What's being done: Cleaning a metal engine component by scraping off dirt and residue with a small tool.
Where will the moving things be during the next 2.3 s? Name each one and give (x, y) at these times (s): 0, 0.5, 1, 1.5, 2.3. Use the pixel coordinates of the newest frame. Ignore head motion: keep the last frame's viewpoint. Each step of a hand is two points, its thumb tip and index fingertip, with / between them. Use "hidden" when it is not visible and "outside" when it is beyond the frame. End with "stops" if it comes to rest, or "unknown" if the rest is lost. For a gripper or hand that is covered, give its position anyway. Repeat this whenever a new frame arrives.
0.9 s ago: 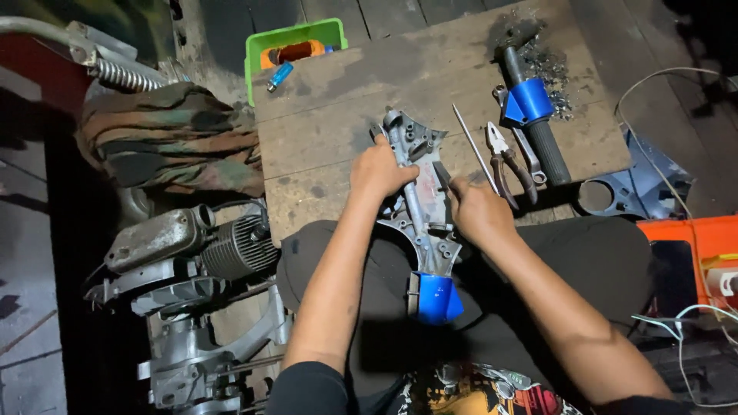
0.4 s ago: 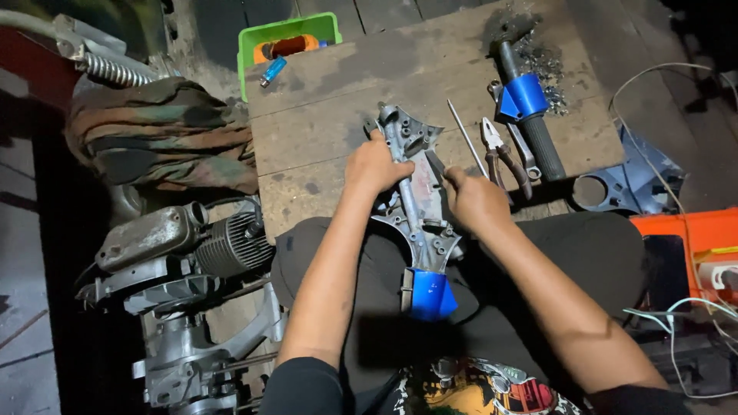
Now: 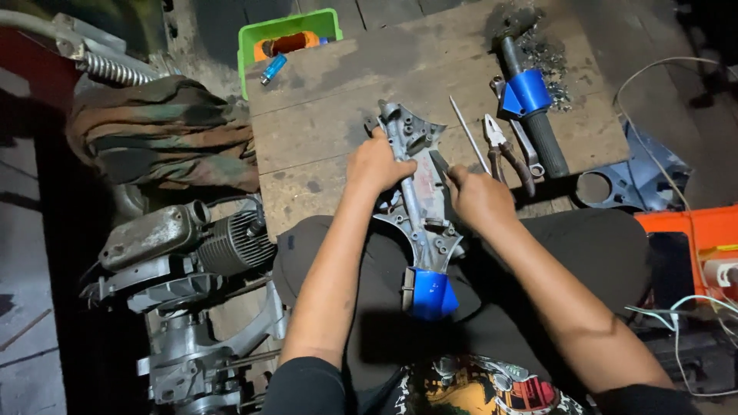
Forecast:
small dark scraper tool: (443, 168) (445, 170) (446, 177) (443, 171) (444, 191)
right hand: (456, 184)/(453, 179) (456, 187)/(455, 181) (456, 197)/(455, 190) (451, 193)/(451, 187) (461, 207)/(456, 201)

